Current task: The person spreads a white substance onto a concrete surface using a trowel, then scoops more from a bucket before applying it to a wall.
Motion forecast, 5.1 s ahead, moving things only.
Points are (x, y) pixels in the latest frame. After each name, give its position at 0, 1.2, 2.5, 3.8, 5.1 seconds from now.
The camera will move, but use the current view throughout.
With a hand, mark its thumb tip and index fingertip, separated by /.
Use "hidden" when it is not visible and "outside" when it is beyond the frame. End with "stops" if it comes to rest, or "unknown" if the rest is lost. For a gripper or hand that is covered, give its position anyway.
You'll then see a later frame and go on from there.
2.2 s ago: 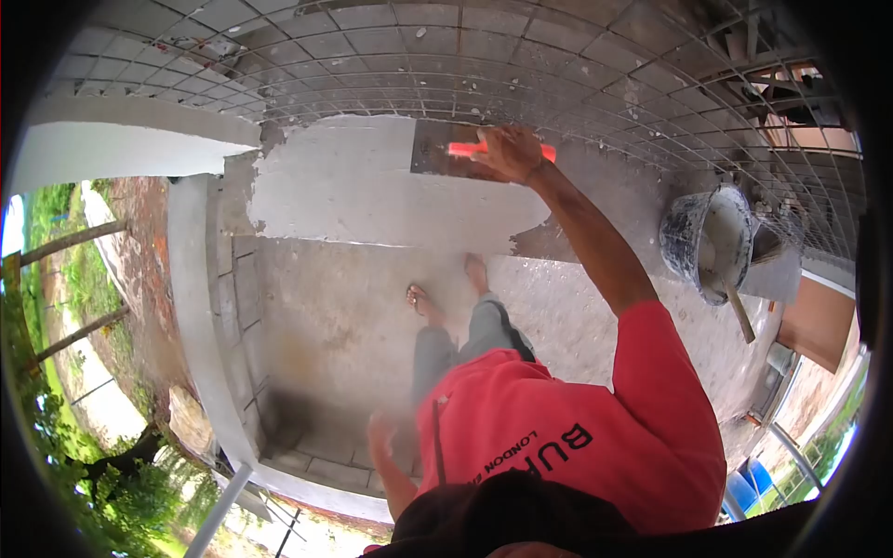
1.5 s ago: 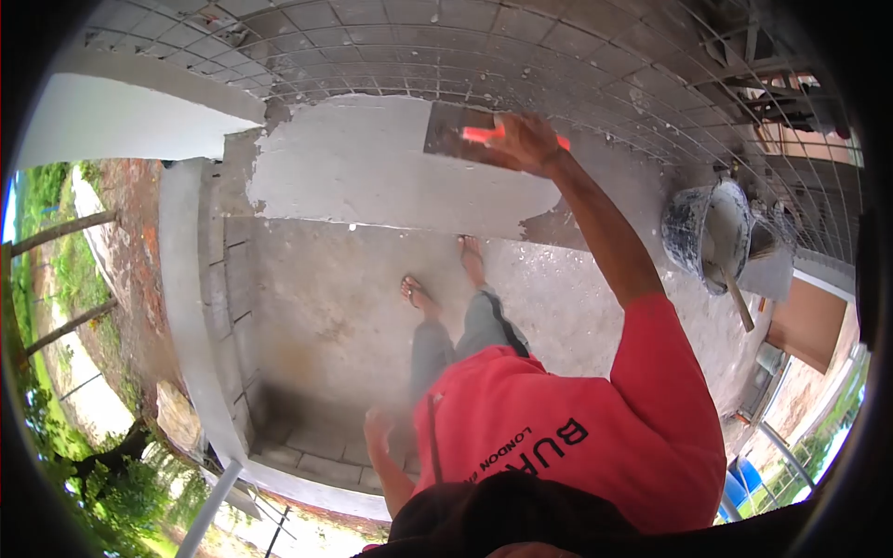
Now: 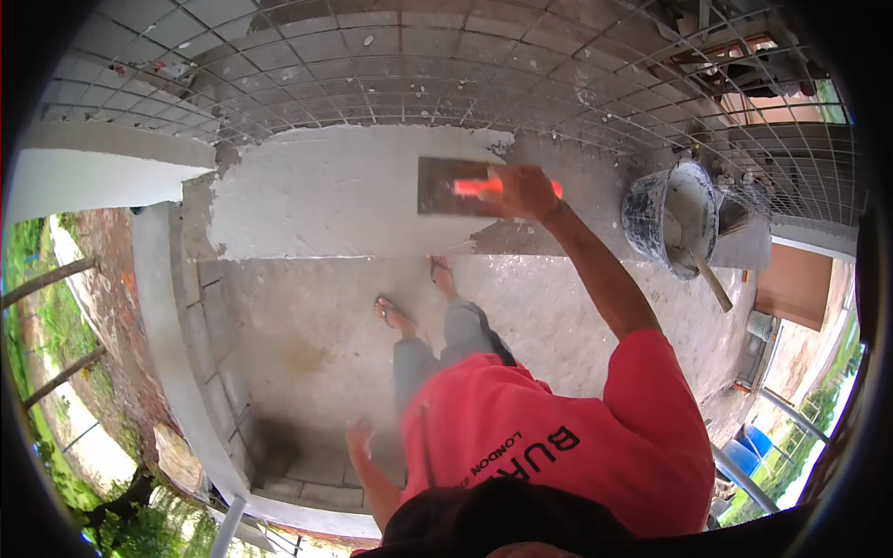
steel trowel with orange handle: (484, 187) (483, 276) (464, 231) (326, 256) (273, 269)
left hand: (368, 420)/(360, 411) (350, 417)/(344, 408) (311, 418)/(307, 409) (212, 368)/(214, 361) (149, 310)/(154, 301)
right hand: (484, 198)/(494, 180) (483, 279)/(492, 262) (455, 230)/(479, 215) (326, 263)/(334, 260) (278, 270)/(276, 267)

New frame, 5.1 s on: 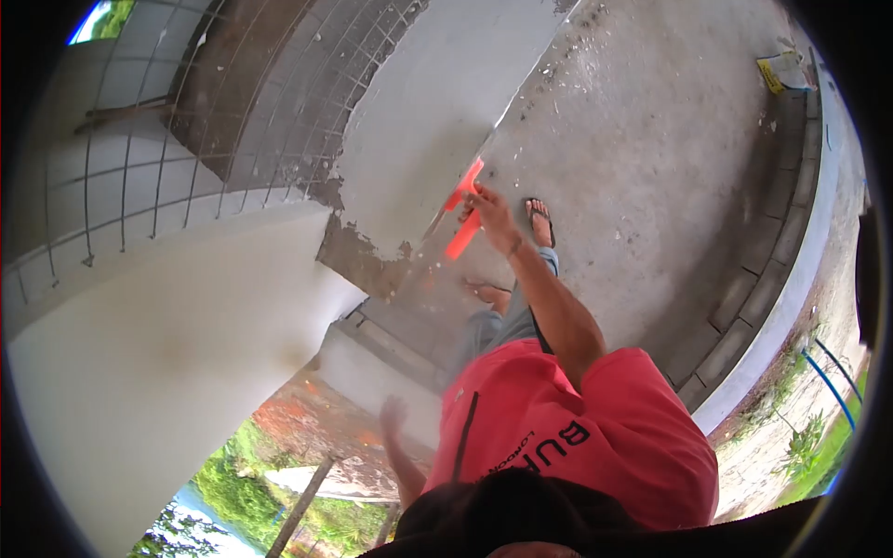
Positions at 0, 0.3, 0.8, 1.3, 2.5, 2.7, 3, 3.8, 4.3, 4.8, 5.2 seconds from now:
steel trowel with orange handle: (460, 198) (539, 80) (562, 81) (544, 100) (455, 153) (406, 257) (469, 133) (453, 215) (454, 225) (514, 93) (562, 106)
left hand: (397, 403)/(394, 394) (424, 397)/(421, 391) (418, 385)/(419, 382) unknown
right hand: (465, 193)/(461, 195) (549, 66)/(547, 67) (573, 94)/(573, 81) (552, 110)/(551, 91) (458, 188)/(454, 133) (406, 271)/(399, 248) (478, 137)/(474, 114) (468, 225)/(465, 205) (461, 243)/(459, 226) (522, 98)/(523, 77) (574, 91)/(570, 94)

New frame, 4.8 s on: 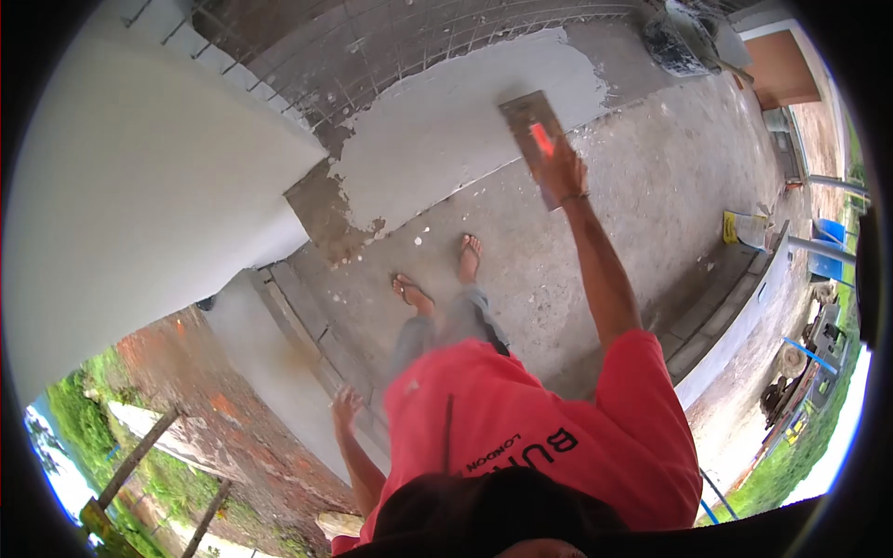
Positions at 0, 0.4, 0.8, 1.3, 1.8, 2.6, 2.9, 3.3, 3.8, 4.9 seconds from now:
steel trowel with orange handle: (543, 146) (569, 176) (521, 169) (382, 272) (539, 168) (439, 140) (449, 166) (514, 88) (378, 181) (418, 195)
left hand: (347, 390)/(347, 384) (361, 412)/(365, 410) (363, 405)/(364, 403) (295, 386)/(293, 377) (376, 387)/(375, 381) (571, 372)/(568, 366) (569, 365)/(567, 359) (560, 364)/(559, 359) (477, 383)/(474, 375) (492, 387)/(491, 381)
right hand: (547, 154)/(556, 140) (584, 170)/(580, 170) (533, 161)/(526, 164) (391, 275)/(384, 278) (557, 181)/(564, 168) (449, 137)/(444, 122) (457, 157)/(454, 142) (515, 89)/(523, 81) (385, 181)/(382, 157) (419, 205)/(402, 192)

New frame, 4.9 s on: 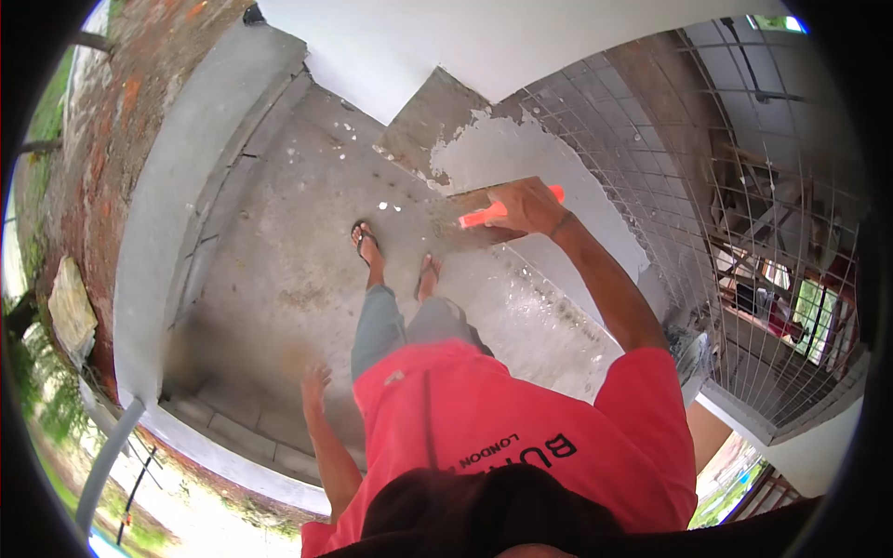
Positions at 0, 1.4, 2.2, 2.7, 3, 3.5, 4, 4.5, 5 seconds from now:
steel trowel with orange handle: (500, 213) (510, 198) (578, 242) (532, 187) (590, 240) (654, 322) (577, 193) (570, 179) (596, 203)
left hand: (315, 364)/(318, 358) (320, 347)/(320, 341) (287, 278)/(288, 271) (280, 302)/(279, 289) (303, 301)/(298, 291) (327, 309)/(324, 303) (334, 334)/(331, 326) (340, 387)/(332, 374) (337, 361)/(327, 340)
right hand: (491, 219)/(495, 197) (505, 211)/(520, 196) (576, 249)/(585, 242) (526, 185)/(538, 175) (590, 238)/(597, 231) (657, 326)/(661, 322) (576, 199)/(589, 190) (567, 184)/(579, 176) (595, 206)/(607, 201)

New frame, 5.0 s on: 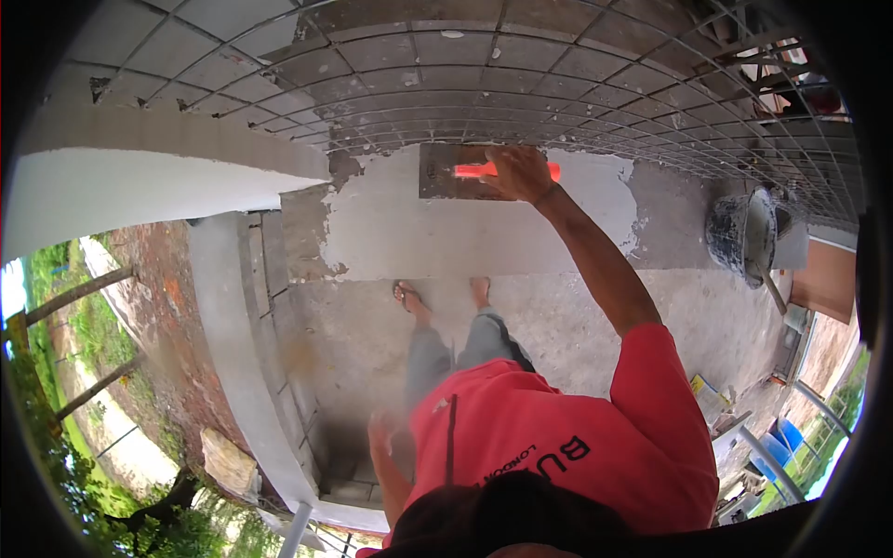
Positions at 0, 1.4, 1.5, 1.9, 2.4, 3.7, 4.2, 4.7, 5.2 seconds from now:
steel trowel with orange handle: (484, 172) (559, 257) (576, 210) (583, 178) (613, 239) (631, 278) (452, 292) (534, 230) (377, 247)
left hand: (395, 421)/(383, 407) (410, 413)/(406, 406) (409, 415)/(405, 409) (401, 414)/(401, 406) (404, 403)/(403, 396) (379, 389)/(378, 383) (353, 373)/(353, 365) (359, 420)/(360, 415) (347, 410)/(345, 400)
right hand: (485, 176)/(494, 158) (562, 263)/(572, 246) (579, 218)/(591, 203) (584, 183)/(591, 168) (617, 247)/(627, 232) (636, 286)/(643, 276) (458, 294)/(473, 283) (532, 232)/(540, 226) (373, 253)/(375, 238)

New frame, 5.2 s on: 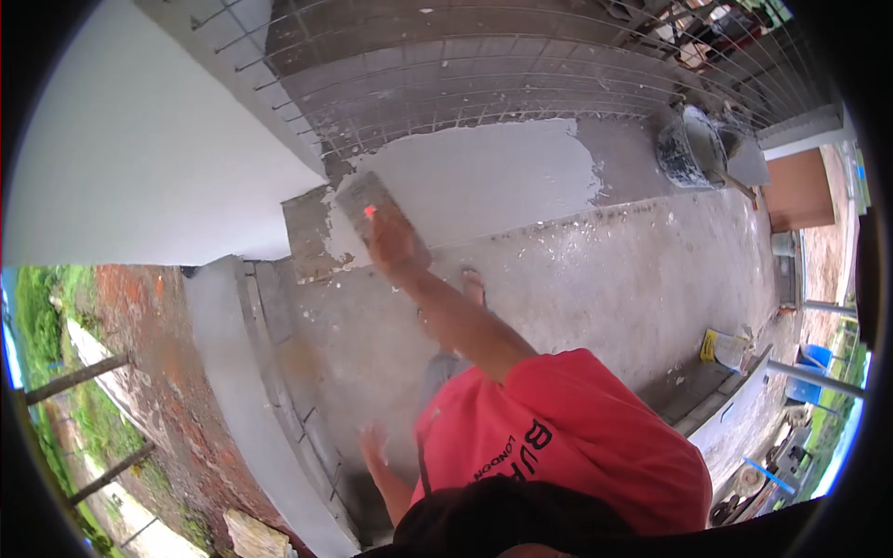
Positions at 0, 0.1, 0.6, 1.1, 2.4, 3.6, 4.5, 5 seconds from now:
steel trowel with orange handle: (380, 220) (437, 206) (606, 186) (381, 201) (603, 202) (517, 387) (685, 159) (707, 158)
wooden-handled scoop: (739, 187) (739, 187) (739, 187) (739, 187) (739, 187) (739, 187) (741, 187) (745, 208)
left hand: (373, 426)/(369, 418) (382, 430)/(380, 424) (370, 427)/(371, 423) (380, 425)/(377, 420) (413, 387)/(411, 386) (512, 395)/(513, 376) (691, 165)/(691, 169) (715, 166)/(704, 159)
right hand: (377, 225)/(376, 213) (437, 213)/(443, 199) (602, 183)/(617, 173) (370, 214)/(369, 202) (599, 209)/(604, 194) (563, 400)/(556, 391) (738, 190)/(735, 187) (740, 216)/(740, 205)

